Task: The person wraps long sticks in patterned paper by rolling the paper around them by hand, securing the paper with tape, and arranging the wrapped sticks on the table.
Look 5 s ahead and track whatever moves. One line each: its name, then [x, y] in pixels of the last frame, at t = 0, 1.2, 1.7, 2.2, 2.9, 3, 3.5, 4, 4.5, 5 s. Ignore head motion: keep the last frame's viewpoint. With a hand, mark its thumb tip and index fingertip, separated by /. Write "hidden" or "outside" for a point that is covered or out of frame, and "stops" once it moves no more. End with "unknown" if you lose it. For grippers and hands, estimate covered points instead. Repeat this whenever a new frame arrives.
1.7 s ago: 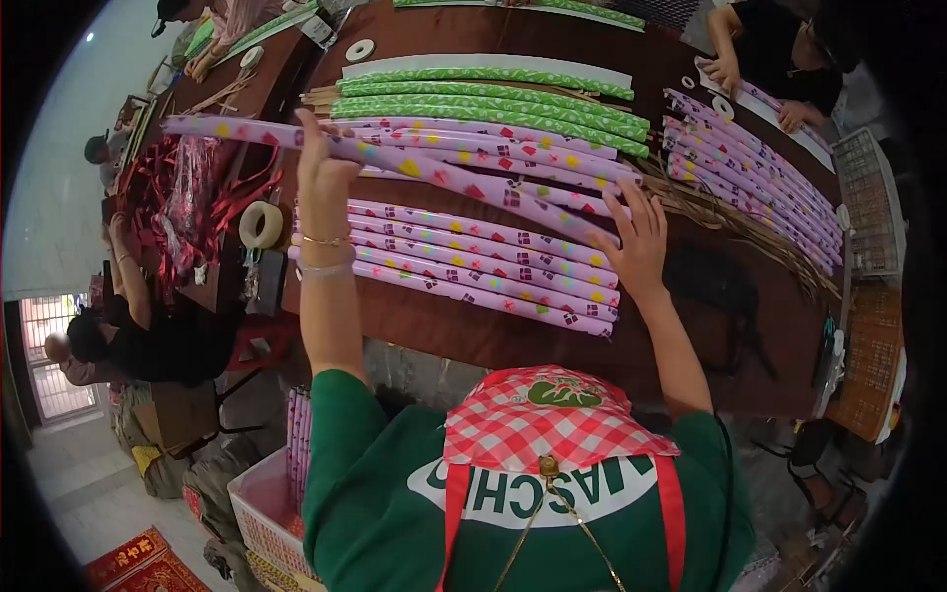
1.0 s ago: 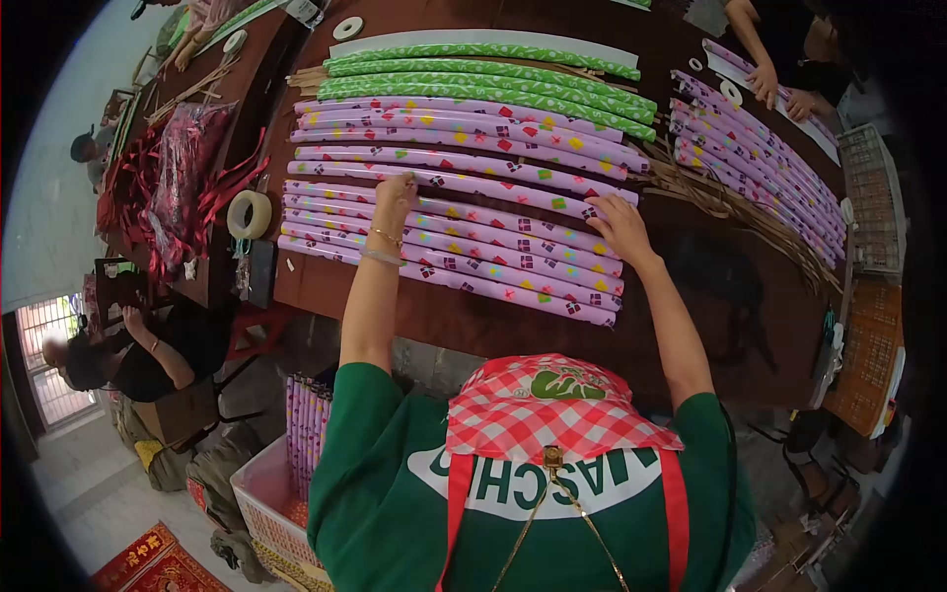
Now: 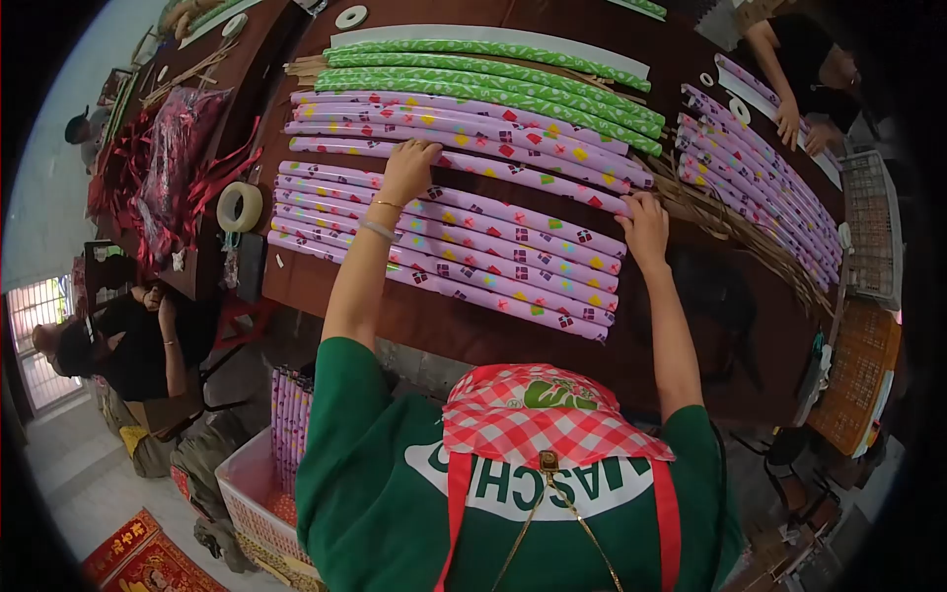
purple patterned wrapped stick: [462, 161] [439, 215] [445, 169] [455, 182] stops
purple patterned wrapped stick: [462, 141] [462, 141] [462, 141] [461, 139] [306, 52] [250, 31] [429, 195] [463, 229] [443, 233] [447, 240]
left hand: [428, 162]/[439, 147] [395, 151]/[391, 166] [465, 157]/[456, 152] [460, 169]/[452, 160] outside unknown
right hand: [621, 219]/[626, 199] [586, 272]/[596, 242] [582, 222]/[588, 201] [617, 173]/[621, 151] [685, 194]/[716, 169] [670, 211]/[706, 188] [585, 272]/[598, 244] [646, 300]/[656, 285] [588, 277]/[599, 256] [577, 293]/[584, 268]

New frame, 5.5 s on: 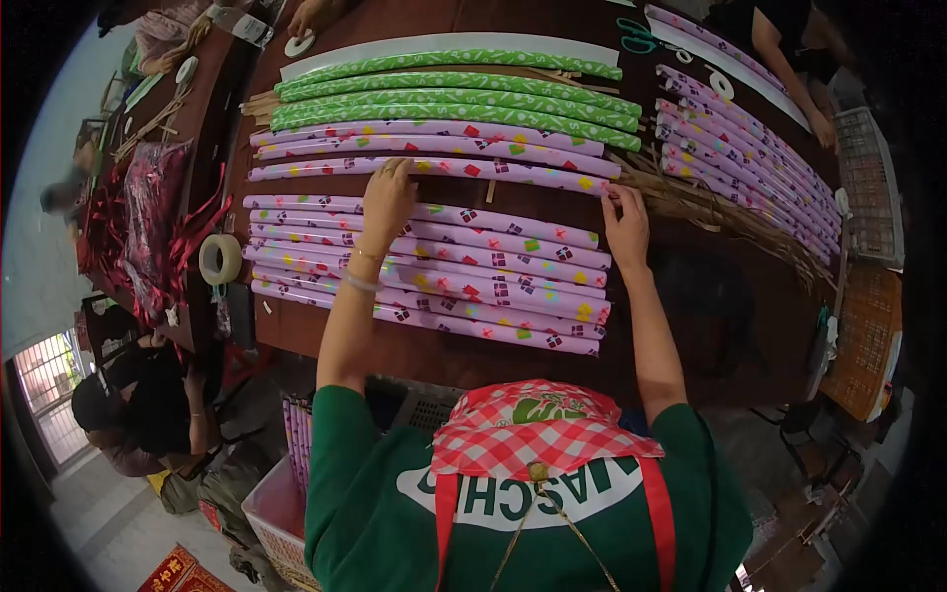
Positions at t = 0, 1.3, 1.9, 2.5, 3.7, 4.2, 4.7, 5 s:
purple patterned wrapped stick: [432, 167] [422, 245] [432, 252] [428, 258] hidden hidden hidden hidden
purple patterned wrapped stick: [436, 145] [436, 145] [436, 145] [434, 154] [341, 251] [420, 244] stops
left hand: [414, 184]/[411, 161] [419, 267]/[423, 242] [411, 241]/[416, 232] [428, 166]/[426, 141] [223, 187]/[262, 194] [376, 211]/[379, 214] [405, 220]/[398, 200] [405, 221]/[394, 197]
right hand: [607, 200]/[609, 190] [580, 291]/[583, 273] [614, 263]/[610, 253] [594, 189]/[600, 166] [540, 387]/[564, 341] [586, 304]/[598, 278] [557, 276]/[562, 250] [570, 273]/[568, 255]

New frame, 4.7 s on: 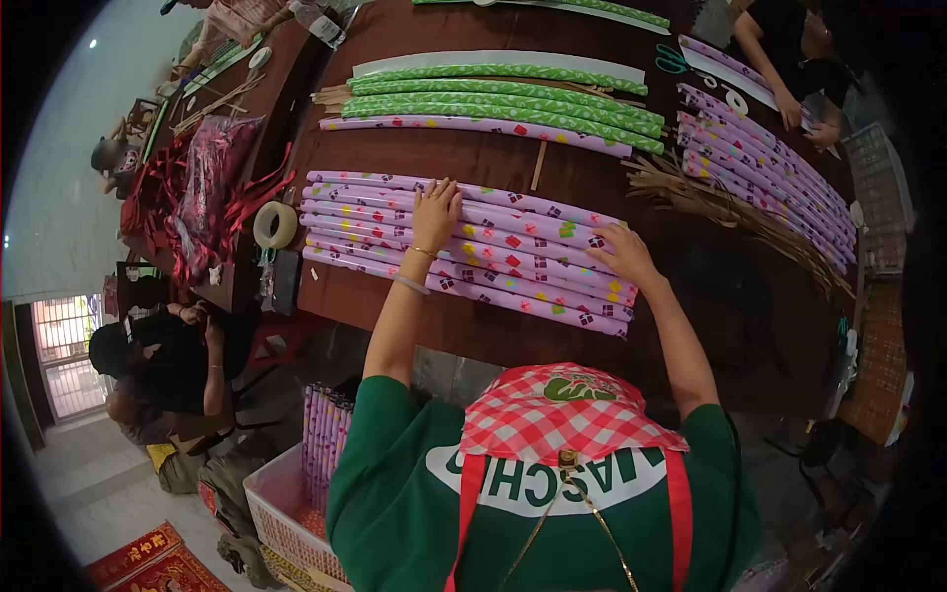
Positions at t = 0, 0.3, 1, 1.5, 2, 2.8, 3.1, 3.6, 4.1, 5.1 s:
purple patterned wrapped stick: [481, 126] [481, 126] [484, 138] outside [522, 222] [502, 238] [513, 245] [498, 236] [441, 185] [484, 200]
left hand: [459, 198]/[453, 183] [458, 200]/[450, 180] [489, 141]/[496, 127] unknown
right hand: [591, 253]/[596, 231] [603, 250]/[601, 234] [636, 245]/[635, 239] [666, 188]/[670, 168] [655, 279]/[675, 253] [649, 303]/[653, 299] [645, 310]/[641, 326] [647, 279]/[635, 286] [595, 225]/[597, 202] [685, 382]/[684, 375]

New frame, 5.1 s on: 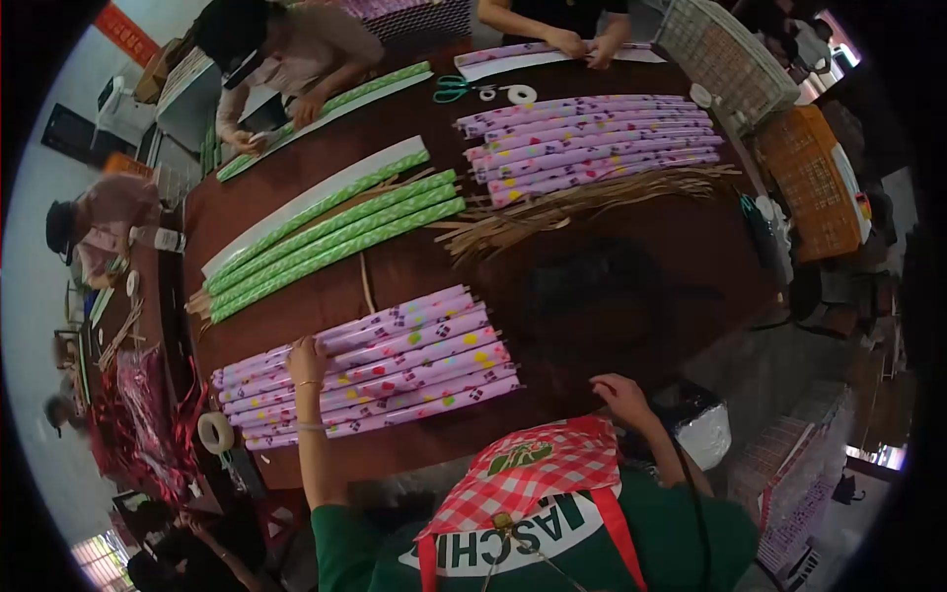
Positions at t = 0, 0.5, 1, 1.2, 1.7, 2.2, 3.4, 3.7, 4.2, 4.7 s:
purple patterned wrapped stick: [610, 163] [628, 151] [646, 156] [684, 135] [496, 153] [388, 309] [334, 341] [358, 340] hidden hidden
purple patterned wrapped stick: hidden hidden hidden hidden hidden hidden hidden hidden [603, 156] [648, 241]
left hand: [318, 341]/[310, 336] [561, 170]/[560, 151] [593, 185]/[585, 166] [616, 228]/[599, 214] [578, 244]/[539, 246] [444, 297]/[452, 299] [324, 333]/[305, 321] [326, 336]/[314, 324] [323, 335]/[312, 325] [554, 288]/[553, 278]
right hand: [598, 388]/[595, 382] [702, 329]/[704, 330] [663, 185]/[651, 182] [655, 184]/[645, 169] [596, 317]/[578, 282] [574, 344]/[560, 313] [441, 319]/[430, 301] [522, 187]/[522, 192] [556, 140]/[564, 161] [632, 298]/[628, 287]

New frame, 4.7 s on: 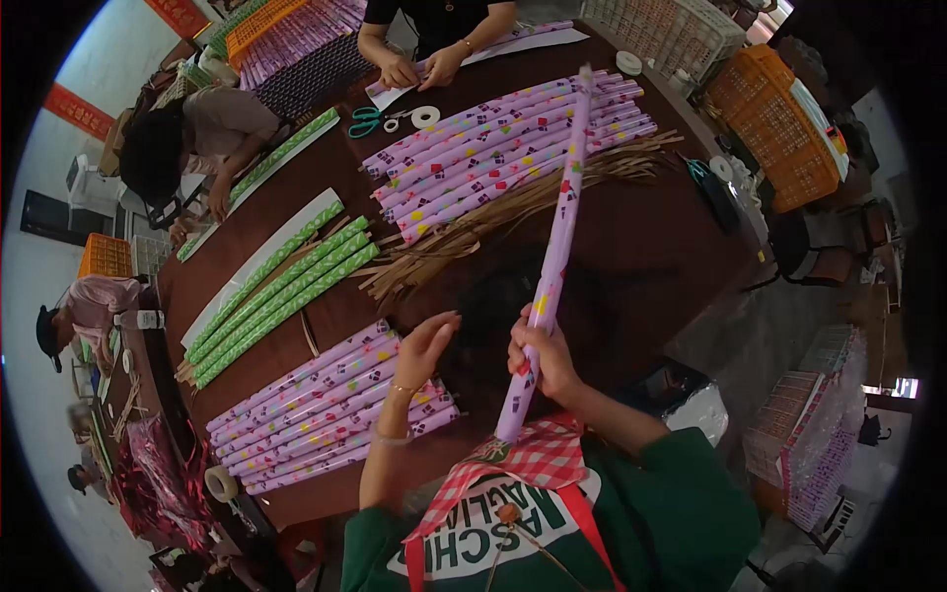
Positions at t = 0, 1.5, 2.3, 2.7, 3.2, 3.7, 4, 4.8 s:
purple patterned wrapped stick: [558, 252] [291, 384] [313, 380] [313, 380] [313, 380] hidden hidden hidden
purple patterned wrapped stick: hidden hidden hidden [502, 152] [514, 191] [515, 249] [462, 290] [332, 376]
left hand: [449, 329]/[452, 316] [281, 401]/[263, 399] [288, 380]/[283, 373] [285, 384]/[282, 377] [306, 354]/[299, 345] [601, 360]/[605, 316] [506, 321]/[505, 300] [232, 380]/[246, 368]
right hand: [522, 331]/[525, 315] [372, 349]/[360, 331] [466, 169]/[466, 178] [456, 140]/[464, 156] [503, 180]/[495, 189] [604, 420]/[590, 396] [581, 443]/[562, 424] [555, 319]/[550, 275]

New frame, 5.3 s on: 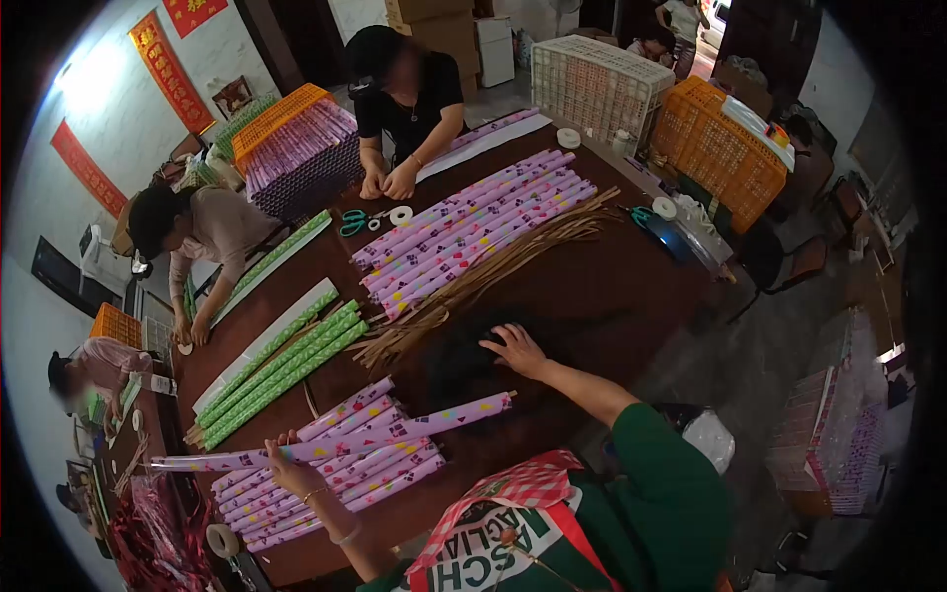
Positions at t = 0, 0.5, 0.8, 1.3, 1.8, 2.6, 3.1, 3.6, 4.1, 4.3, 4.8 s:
purple patterned wrapped stick: [337, 445] [364, 424] [338, 436] [363, 437] [307, 454] hidden hidden hidden hidden hidden hidden
purple patterned wrapped stick: hidden hidden hidden hidden hidden [459, 234] [458, 239] [456, 248] [394, 375] [373, 375] [358, 388]
left hand: [265, 444]/[270, 436] [292, 418]/[305, 416] [292, 428]/[303, 422] [227, 466]/[235, 455] [273, 467]/[259, 495] [271, 492]/[258, 505] unknown
right hand: [496, 359]/[482, 341] [491, 349]/[479, 334] [486, 433]/[464, 397] [517, 398]/[504, 383] [364, 429]/[359, 419] [427, 222]/[429, 241] unknown

